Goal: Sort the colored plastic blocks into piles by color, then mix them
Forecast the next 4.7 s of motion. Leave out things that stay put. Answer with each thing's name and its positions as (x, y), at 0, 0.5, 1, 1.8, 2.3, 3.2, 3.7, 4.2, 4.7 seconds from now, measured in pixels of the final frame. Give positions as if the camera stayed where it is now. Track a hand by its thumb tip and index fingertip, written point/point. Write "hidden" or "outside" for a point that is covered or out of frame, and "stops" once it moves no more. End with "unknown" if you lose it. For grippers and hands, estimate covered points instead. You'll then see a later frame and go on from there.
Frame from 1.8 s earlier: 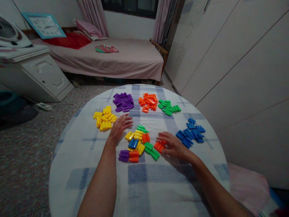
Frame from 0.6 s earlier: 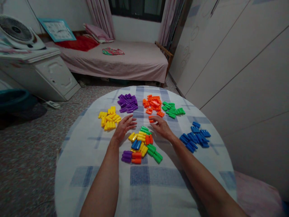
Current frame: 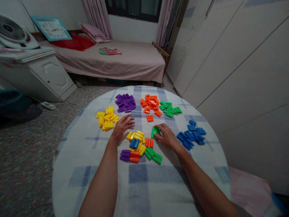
green plastic block: (155, 131) (147, 120) (140, 122) (138, 125) (171, 109) hidden hidden hidden hidden
joined green plastic blocks: (153, 156) (153, 156) (153, 156) (153, 156) (153, 156) (153, 152) (168, 152) (168, 141) (153, 128)
left hand: (131, 119)/(131, 115) (138, 125)/(139, 120) (140, 128)/(141, 125) (139, 128)/(140, 120) (137, 124)/(138, 119) (139, 124)/(138, 119) (154, 133)/(151, 125) (154, 138)/(153, 130) (122, 137)/(124, 132)
right hand: (155, 135)/(153, 127) (144, 128)/(148, 114) (139, 128)/(140, 117) (141, 127)/(139, 125) (170, 108)/(171, 104) (150, 153)/(149, 145) (162, 139)/(157, 135) (165, 128)/(167, 130) (151, 123)/(155, 121)

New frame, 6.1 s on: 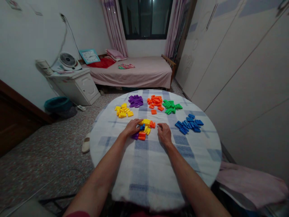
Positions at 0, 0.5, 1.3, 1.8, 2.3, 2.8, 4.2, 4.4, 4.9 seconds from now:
yellow plastic block: (141, 122) (139, 120) (120, 120) stops
yellow plastic block: (146, 122) (146, 122) (147, 122) (133, 114) (130, 113) stops
orange plastic block: (153, 125) (153, 125) (153, 125) (153, 125) (154, 124) (154, 123) (153, 118) stops
blue plastic block: (142, 128) (142, 128) (142, 128) (142, 128) (142, 128) (142, 128) (163, 126) (174, 128) hidden
left hand: (141, 128)/(144, 121) (139, 122)/(139, 122) (146, 121)/(147, 117) (135, 117)/(136, 112) (129, 117)/(131, 114) (134, 122)/(136, 121) stops
right hand: (160, 128)/(157, 125) (160, 127)/(157, 126) (160, 127)/(157, 126) (160, 127)/(157, 126) (158, 127)/(156, 124) (153, 128)/(151, 125) (164, 122)/(161, 122) (174, 123)/(171, 124) (175, 128)/(173, 127)

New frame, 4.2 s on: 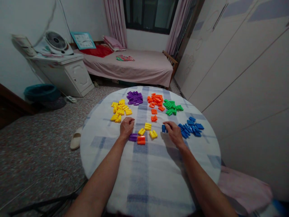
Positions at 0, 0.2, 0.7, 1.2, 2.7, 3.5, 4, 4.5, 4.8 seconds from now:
orange plastic block: (154, 119) (154, 119) (154, 119) (150, 111) (150, 109) (150, 109) hidden hidden hidden
blue plastic block: (164, 128) (175, 131) hidden hidden hidden hidden hidden hidden hidden
yellow plastic block: (154, 134) (154, 134) (154, 134) (154, 134) (154, 134) (128, 122) hidden hidden hidden
orange plastic block: (141, 140) (141, 140) (141, 140) (141, 140) (141, 140) (141, 140) (149, 136) (164, 129) (162, 124)
purple plastic block: (133, 137) (133, 137) (133, 137) (133, 137) (133, 137) (133, 137) (140, 133) (147, 123) (149, 123)
left hand: (132, 121)/(135, 120) (132, 121)/(135, 120) (133, 121)/(135, 120) (132, 121)/(135, 120) (137, 120)/(139, 117) (124, 121)/(126, 116) (143, 136)/(144, 132) (149, 124)/(150, 119) (149, 124)/(151, 121)
right hand: (166, 124)/(162, 124) (176, 126)/(173, 127) (177, 131)/(174, 130) (152, 119)/(150, 118) (160, 127)/(156, 127) (160, 127)/(156, 126) (146, 141)/(144, 134) (163, 130)/(163, 127) (159, 125)/(160, 125)

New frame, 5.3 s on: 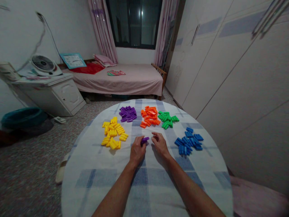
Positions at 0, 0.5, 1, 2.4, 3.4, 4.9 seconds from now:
pile of blue blocks: (189, 141) (189, 141) (189, 141) (189, 141) (165, 139) (164, 139)
left hand: (144, 143)/(146, 136) (146, 143)/(146, 136) (143, 142)/(142, 134) (146, 150)/(149, 147) (144, 154)/(147, 151) (121, 118)/(120, 116)
right hand: (153, 138)/(151, 133) (150, 142)/(148, 138) (150, 137)/(149, 137) (156, 159)/(152, 156) (161, 135)/(160, 129) (171, 137)/(168, 134)

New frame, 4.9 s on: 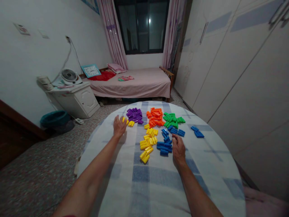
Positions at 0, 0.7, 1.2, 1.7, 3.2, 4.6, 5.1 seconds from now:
pile of blue blocks: (167, 140) (168, 141) (168, 141) (168, 139) (170, 151) stops
pile of green blocks: (173, 120) (173, 120) (173, 120) (173, 120) (161, 127) (152, 123) (152, 123)
pile of orange blocks: (155, 117) (155, 117) (155, 117) (155, 117) (152, 118) (145, 122) (145, 122)
pile of purple blocks: (135, 115) (135, 115) (135, 115) (135, 115) (135, 115) (141, 124) (145, 128)
left hand: (126, 119)/(126, 117) (145, 130)/(145, 128) (138, 126)/(140, 126) (137, 125)/(140, 125) (135, 125)/(138, 124) (130, 125)/(128, 123) (130, 125)/(129, 122)
right hand: (174, 138)/(172, 135) (172, 138)/(170, 135) (184, 130)/(182, 128) (179, 130)/(177, 128) (149, 112)/(150, 110) (133, 124)/(134, 124) (140, 113)/(141, 111)

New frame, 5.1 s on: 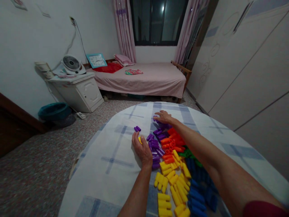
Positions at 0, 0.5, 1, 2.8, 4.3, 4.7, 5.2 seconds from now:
pile of blue blocks: (200, 189) (200, 189) (200, 189) (198, 201) outside outside outside
pile of yellow blocks: (173, 184) (173, 184) (173, 184) (165, 203) (160, 204) outside outside
pile of green blocks: (190, 157) (190, 157) (190, 157) (188, 157) (203, 170) (223, 193) outside
pile of orange blocks: (173, 143) (173, 143) (173, 143) (177, 135) (172, 158) (188, 172) outside
pile of purple blocks: (157, 138) (156, 145) (158, 154) (156, 152) (149, 158) (150, 170) (164, 160)
left hand: (141, 136)/(139, 132) (141, 136)/(139, 131) (147, 136)/(148, 132) (164, 125)/(166, 122) unknown
right hand: (153, 117)/(154, 114) (142, 131)/(141, 129) (153, 143)/(153, 140) (189, 130)/(183, 127) (172, 126)/(169, 126) (181, 143)/(173, 142) (191, 204)/(184, 187)

